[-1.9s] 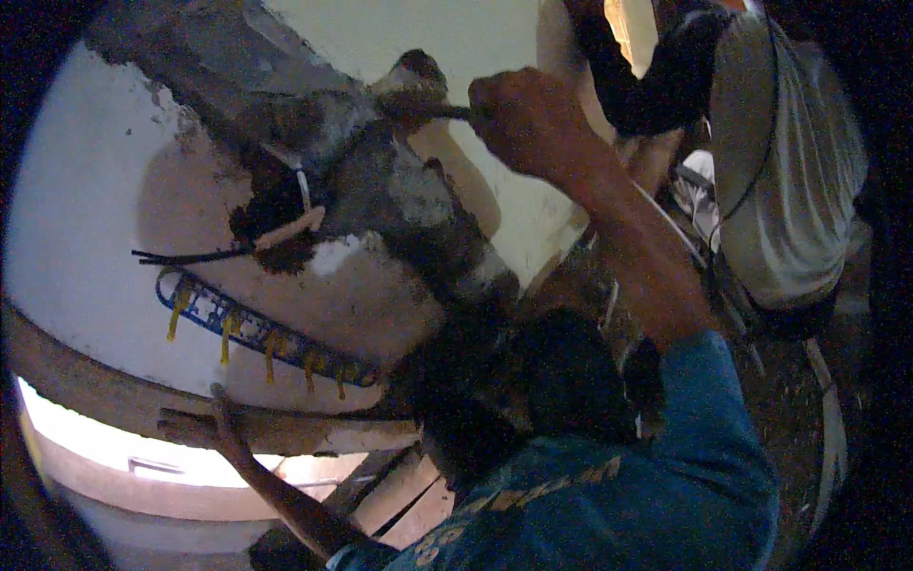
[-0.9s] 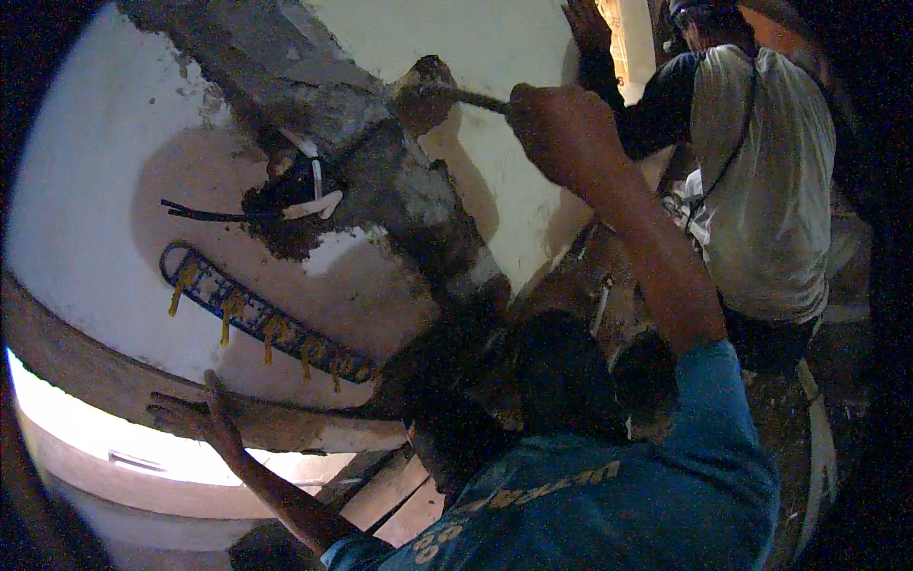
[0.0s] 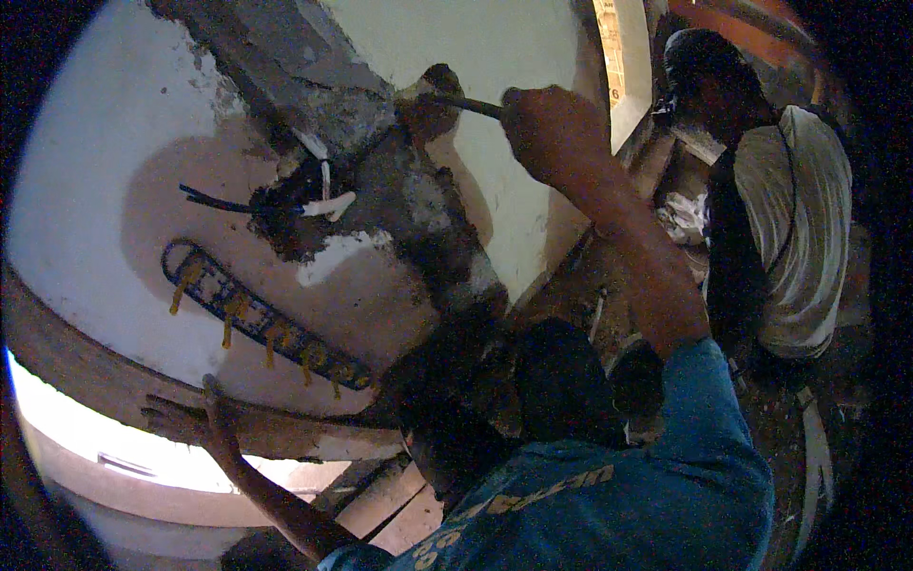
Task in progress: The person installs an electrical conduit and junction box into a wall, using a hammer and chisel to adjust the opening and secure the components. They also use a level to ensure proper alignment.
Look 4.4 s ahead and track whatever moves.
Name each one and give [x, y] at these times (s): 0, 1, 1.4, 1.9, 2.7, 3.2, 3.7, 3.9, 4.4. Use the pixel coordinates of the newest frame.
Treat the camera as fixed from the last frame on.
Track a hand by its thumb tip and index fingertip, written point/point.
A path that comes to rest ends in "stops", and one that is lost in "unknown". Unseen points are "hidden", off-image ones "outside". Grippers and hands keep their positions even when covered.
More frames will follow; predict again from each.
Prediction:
metal rebar chisel: [485, 108] [472, 107] [513, 152] [512, 141] [519, 153] [486, 96] [487, 106] [475, 119] [457, 138]
right hand: [514, 118]/[509, 112] [495, 100]/[503, 93] [541, 174]/[546, 168] [528, 159]/[519, 143] [552, 186]/[552, 175] [518, 105]/[517, 96] [520, 117]/[522, 114] [498, 131]/[504, 125] [482, 153]/[482, 147]

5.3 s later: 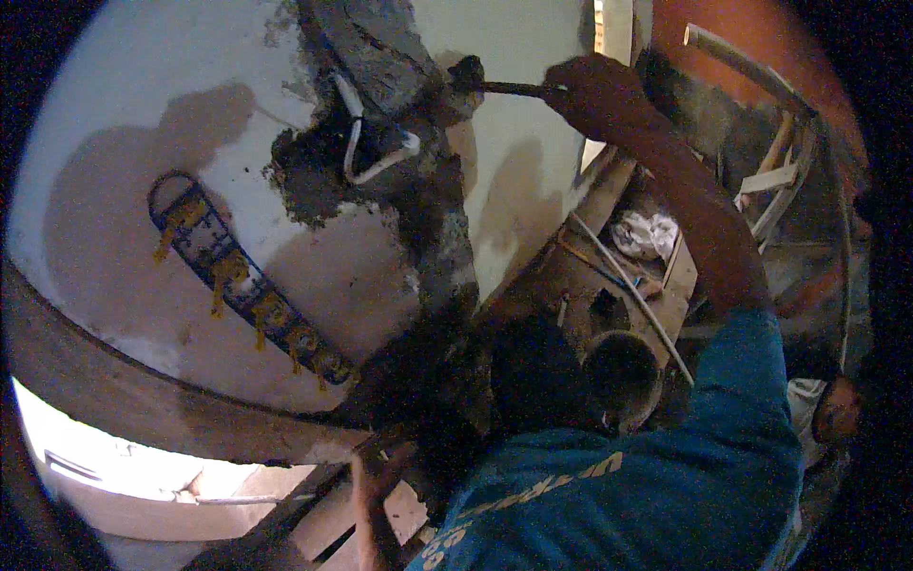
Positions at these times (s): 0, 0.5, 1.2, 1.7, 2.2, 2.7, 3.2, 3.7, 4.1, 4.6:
metal rebar chisel: [525, 90] [491, 100] [494, 90] [506, 92] [481, 96] [495, 95] [531, 325] [371, 418] [367, 431] [387, 426]
left hand: [409, 448]/[394, 430] [284, 447]/[245, 424] [255, 446]/[200, 420] [243, 422]/[210, 389] [325, 407]/[261, 373] [375, 385]/[344, 362] [458, 336]/[443, 315] [400, 414]/[410, 413] [392, 427]/[407, 430] [413, 424]/[418, 424]
right hand: [550, 95]/[557, 89] [525, 102]/[533, 95] [524, 89]/[525, 75] [543, 86]/[544, 73] [513, 98]/[519, 98] [522, 94]/[532, 90] [529, 329]/[531, 309] [426, 122]/[418, 110] [432, 123]/[426, 114] [424, 130]/[427, 122]

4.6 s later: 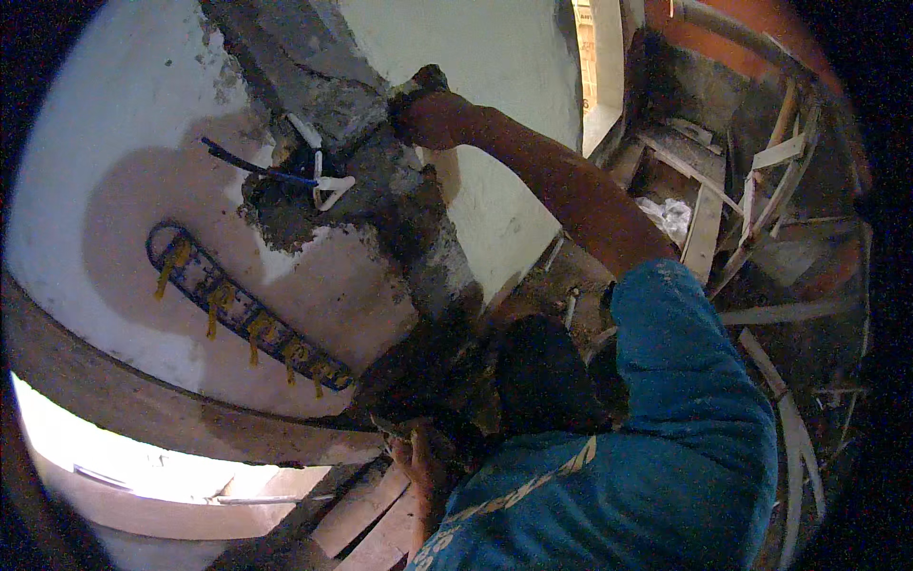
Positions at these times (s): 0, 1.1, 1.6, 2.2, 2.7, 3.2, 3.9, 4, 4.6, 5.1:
metal rebar chisel: [392, 428] [650, 250] [645, 311] hidden hidden hidden hidden hidden [667, 301] [667, 301]
black plastic junction box: [614, 297] [614, 297] [614, 297] [614, 295] [486, 122] [418, 94] stops
left hand: [418, 425]/[423, 426] [434, 391]/[410, 370] [442, 429]/[416, 407] [419, 483]/[388, 459] [386, 431]/[351, 409] [397, 443]/[367, 426] [421, 435]/[392, 411] [426, 436]/[398, 411] [453, 306]/[431, 268] [416, 162]/[407, 130]
right hand: [406, 140]/[409, 132] [655, 281]/[658, 282] [648, 328]/[654, 327] [608, 299]/[613, 280] [464, 155]/[485, 108] [406, 130]/[435, 81] [403, 130]/[435, 81] [406, 130]/[433, 80] [400, 127]/[429, 79] [403, 129]/[422, 91]

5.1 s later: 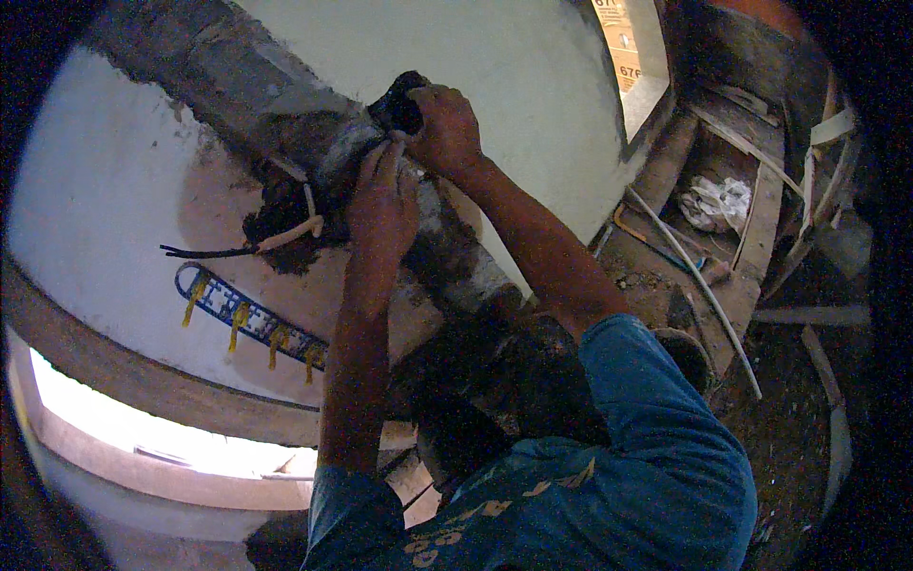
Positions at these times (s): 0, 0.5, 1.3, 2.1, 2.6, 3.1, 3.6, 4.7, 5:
left hand: [407, 173]/[395, 142] [414, 181]/[401, 146] [454, 346]/[442, 314] [468, 380]/[455, 350] [495, 372]/[484, 339] [476, 386]/[467, 356] [433, 244]/[416, 202] [388, 145]/[379, 121] [392, 145]/[383, 120]
right hand: [399, 137]/[411, 95] [401, 135]/[413, 88] [402, 136]/[421, 79] [407, 132]/[425, 78] [406, 138]/[425, 78] [399, 139]/[417, 77] [399, 132]/[414, 76] [448, 109]/[455, 90] [440, 120]/[442, 103]

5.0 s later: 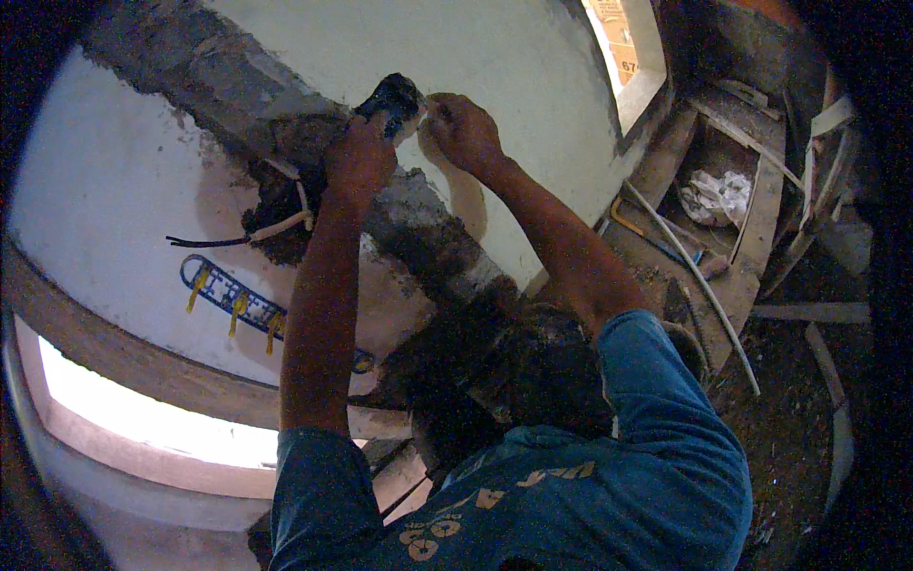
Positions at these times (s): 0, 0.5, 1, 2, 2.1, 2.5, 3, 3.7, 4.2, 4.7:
left hand: [384, 143]/[376, 120] [392, 146]/[379, 116] [420, 179]/[408, 145] [413, 334]/[403, 311] [404, 331]/[391, 308] [330, 234]/[286, 204] [319, 230]/[286, 198] [315, 233]/[293, 201] [379, 324]/[356, 299] [312, 396]/[303, 392]
right hand: [428, 119]/[431, 102] [411, 121]/[419, 106] [404, 103]/[421, 101] [413, 92]/[424, 84] [418, 91]/[427, 84] [425, 92]/[432, 82] [413, 89]/[427, 85] [414, 94]/[422, 82] [420, 94]/[429, 82] [469, 138]/[477, 127]

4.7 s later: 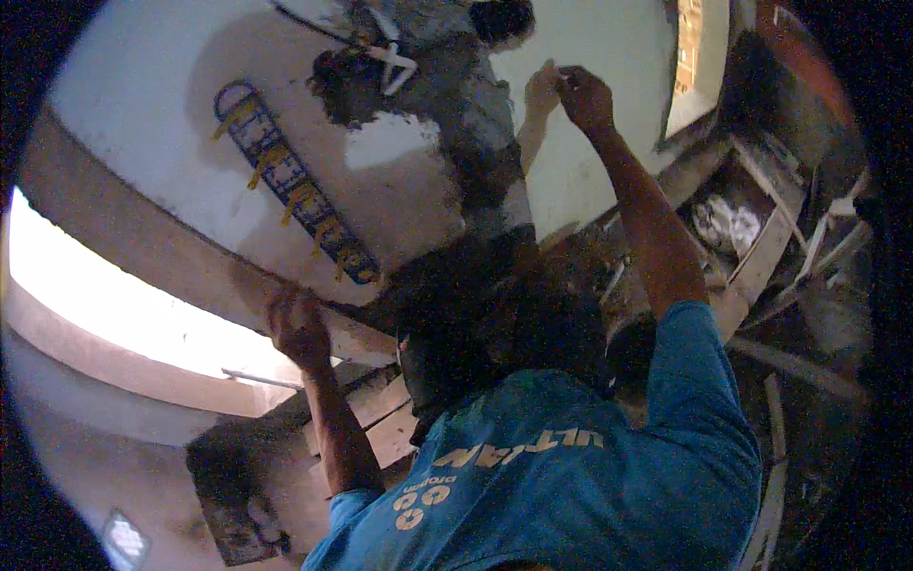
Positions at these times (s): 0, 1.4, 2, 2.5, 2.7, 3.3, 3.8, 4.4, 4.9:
left hand: [311, 293]/[301, 286] [351, 89]/[338, 82] [350, 78]/[343, 67] [353, 88]/[345, 77] [352, 84]/[345, 79] [369, 136]/[349, 88] [394, 142]/[368, 93] [386, 138]/[364, 88] [396, 115]/[377, 82]
right hand: [551, 81]/[558, 74] [400, 87]/[411, 67] [400, 90]/[412, 76] [405, 86]/[414, 79] [401, 91]/[411, 85] [414, 87]/[424, 78] [423, 80]/[431, 66] [425, 87]/[431, 73] [437, 161]/[444, 151]

